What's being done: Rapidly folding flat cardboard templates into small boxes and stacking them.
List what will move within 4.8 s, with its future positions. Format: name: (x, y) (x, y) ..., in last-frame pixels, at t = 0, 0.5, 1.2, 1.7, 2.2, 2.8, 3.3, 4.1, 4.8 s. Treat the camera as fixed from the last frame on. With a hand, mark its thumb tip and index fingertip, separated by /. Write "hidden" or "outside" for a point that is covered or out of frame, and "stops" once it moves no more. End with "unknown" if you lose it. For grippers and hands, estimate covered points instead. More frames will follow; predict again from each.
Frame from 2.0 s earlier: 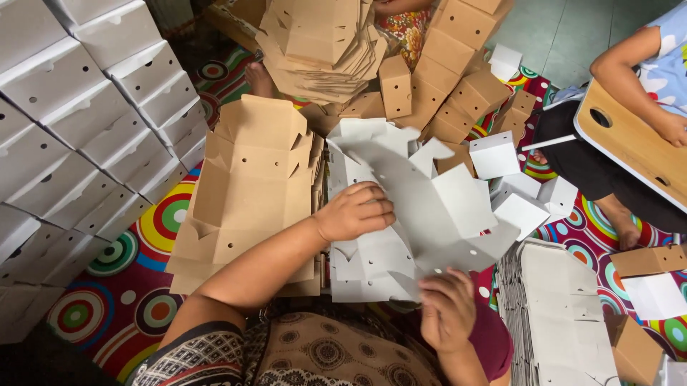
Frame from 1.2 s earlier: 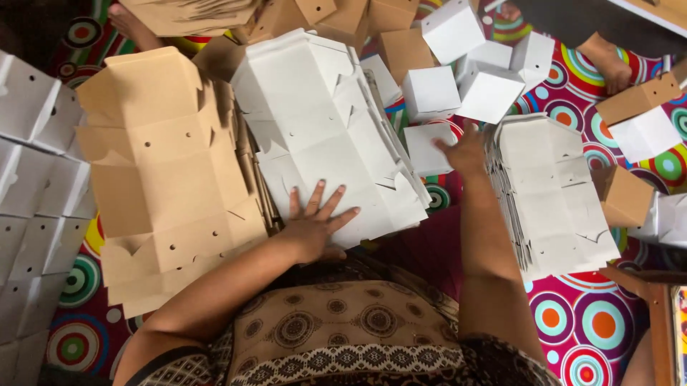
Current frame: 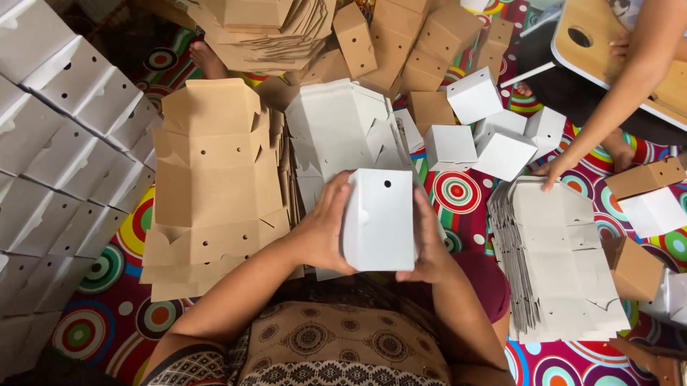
white cardboard box: (380, 220) (362, 225) (371, 204) (368, 208) (368, 216) (362, 189) (351, 188) (334, 167) (337, 167)
left hand: (361, 267)/(356, 176) (341, 253)/(377, 199) (346, 205)/(359, 180) (315, 211)/(352, 190) (310, 206)/(343, 194) (307, 188)/(361, 199) (324, 194)/(363, 196) (286, 197)/(315, 174) (353, 216)/(358, 195)
right hand: (388, 281)/(414, 186) (395, 225)/(375, 221) (427, 206)/(426, 211) (453, 156)/(455, 171) (466, 163)/(460, 154) (419, 182)/(424, 185) (402, 209)/(407, 187) (416, 202)/(430, 182) (365, 210)/(368, 215)

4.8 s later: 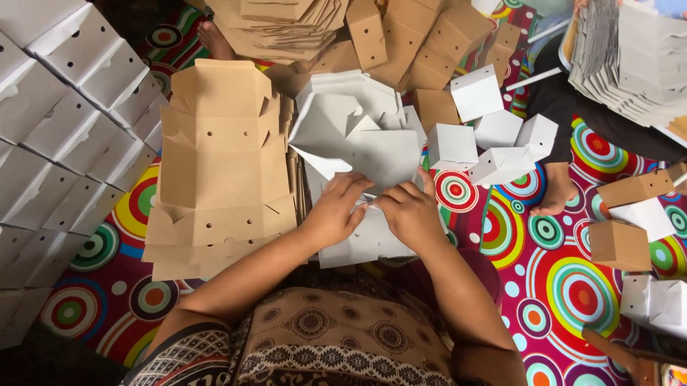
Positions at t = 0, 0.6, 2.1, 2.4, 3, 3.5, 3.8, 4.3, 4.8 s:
white cardboard box: (360, 150) (376, 146) (375, 140) (369, 221) stops
white cardboard box: (452, 147) (452, 147) (472, 122) (511, 94) (411, 167) (383, 158) (379, 148) (376, 156) (365, 134)
left hand: (366, 203)/(373, 183) (361, 183)/(362, 188) (370, 226)/(388, 184) (400, 197)/(384, 132) (385, 188)/(370, 122) (331, 153)/(354, 158) (325, 142)/(352, 154) (332, 170)/(345, 162) (350, 185)/(315, 141)
right hand: (377, 199)/(380, 204) (404, 194)/(405, 196) (473, 139)/(472, 138) (520, 128)/(516, 127) (452, 151)/(466, 134) (470, 158)/(477, 146) (392, 195)/(396, 202) (385, 198)/(395, 188) (430, 184)/(427, 188)

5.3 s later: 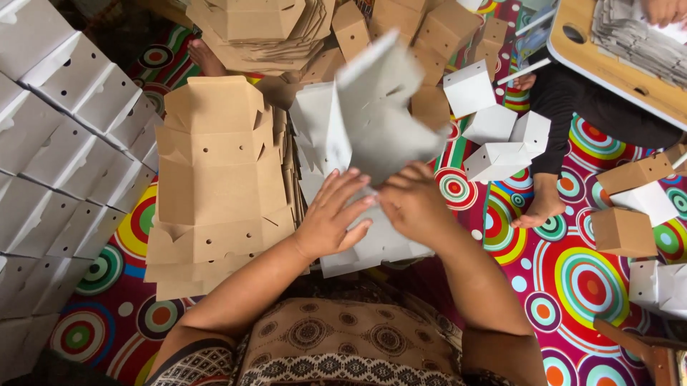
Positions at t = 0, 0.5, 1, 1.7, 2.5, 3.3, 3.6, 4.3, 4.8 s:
white cardboard box: (378, 123) (361, 160) (361, 156) (366, 164) (321, 146) (350, 182) stops
brown cardboard box template: (220, 188) (220, 188) (220, 188) (220, 188) (220, 188) (218, 138) (222, 142) (210, 160) (217, 164)
left hand: (372, 220)/(377, 196) (346, 194)/(346, 198) (340, 170)/(339, 173) (327, 137)/(329, 143) (275, 112)/(226, 84) (310, 167)/(289, 137) (284, 171)/(258, 136) (259, 212)/(237, 177) (233, 195)/(208, 167)
right hand: (379, 196)/(381, 200) (385, 213)/(380, 214) (402, 215)/(393, 212) (398, 219)/(399, 211) (451, 164)/(470, 157) (432, 156)/(462, 151) (432, 164)/(460, 157) (425, 161)/(453, 151) (425, 163)/(453, 153)

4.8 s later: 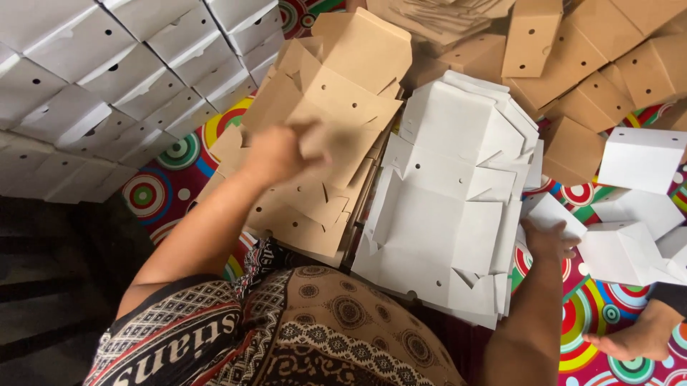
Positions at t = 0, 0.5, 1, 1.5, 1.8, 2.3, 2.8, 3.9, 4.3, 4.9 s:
white cardboard box with two holes: (553, 218) (545, 215) (562, 224) (629, 215) (504, 249) (477, 253) (460, 207) (496, 209) (482, 178) (474, 197)
brown cardboard box template: (322, 123) (310, 138) (322, 139) stops
left hand: (322, 160)/(313, 122) (254, 117)/(255, 114) (263, 131)/(250, 102) (464, 229)/(473, 139) (459, 266)/(478, 165) (420, 273)/(452, 201) (403, 190)/(417, 189) (459, 267)/(425, 181) (447, 237)/(468, 213) (445, 212)/(443, 219)
right hand: (525, 218)/(564, 223) (521, 210)/(553, 220) (531, 218)/(574, 231) (606, 255)/(647, 206) (484, 291)/(526, 224) (500, 271)/(509, 255) (463, 268)/(485, 264) (469, 259)/(503, 233) (461, 245)/(453, 237) (482, 247)/(477, 249)

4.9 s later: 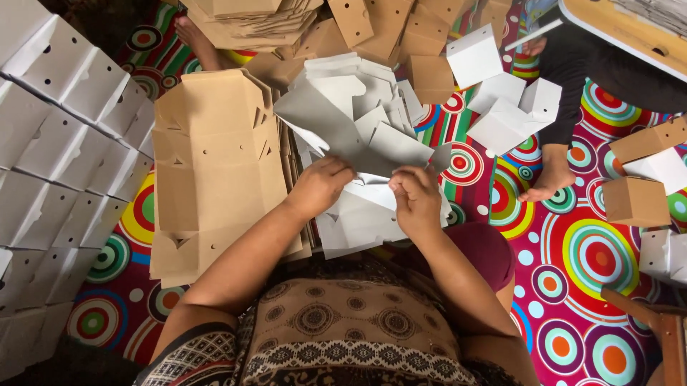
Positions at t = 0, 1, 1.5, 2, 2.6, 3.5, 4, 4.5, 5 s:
white cardboard box with two holes: (354, 145) (367, 146) (357, 145) (371, 140) (372, 114) (371, 93) stops
white cardboard box with two holes: (501, 127) (501, 127) (501, 127) (501, 127) (503, 115) (374, 149) (385, 171) (378, 177) (380, 184)
left hand: (350, 171)/(352, 177) (329, 108)/(327, 110) (303, 95)/(264, 78) (315, 105)/(302, 67) (368, 215)/(376, 161) (329, 170)/(361, 151) (337, 181)/(368, 169) (335, 204)/(370, 172) (347, 214)/(372, 186)
right hand: (394, 181)/(391, 185) (385, 224)/(386, 226) (383, 191)/(395, 163) (398, 208)/(403, 181) (503, 138)/(531, 95) (400, 200)/(418, 154) (453, 168)/(453, 181) (432, 168)/(436, 161) (420, 175)/(427, 162)

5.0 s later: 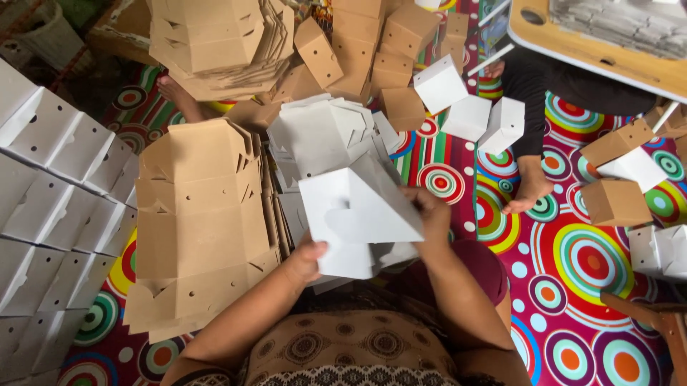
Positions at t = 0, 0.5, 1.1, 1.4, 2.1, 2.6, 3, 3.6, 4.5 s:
white cardboard box with two holes: (354, 218) (350, 204) (347, 203) (343, 192) (356, 225) (340, 195) (328, 188) (332, 191) (314, 182)
left hand: (325, 250)/(347, 220) (303, 233)/(340, 215) (294, 191)/(354, 206) (283, 181)/(354, 198) (347, 230)/(336, 170) (323, 214)/(296, 159) (324, 218)/(274, 157) (337, 230)/(290, 162) (341, 216)/(323, 214)
right hand: (392, 205)/(398, 192) (404, 203)/(409, 185) (393, 198)/(381, 201) (388, 193)/(397, 197) (381, 212)/(390, 208) (433, 181)/(438, 174) (386, 203)/(392, 197) (360, 219)/(365, 202) (393, 213)/(379, 170)

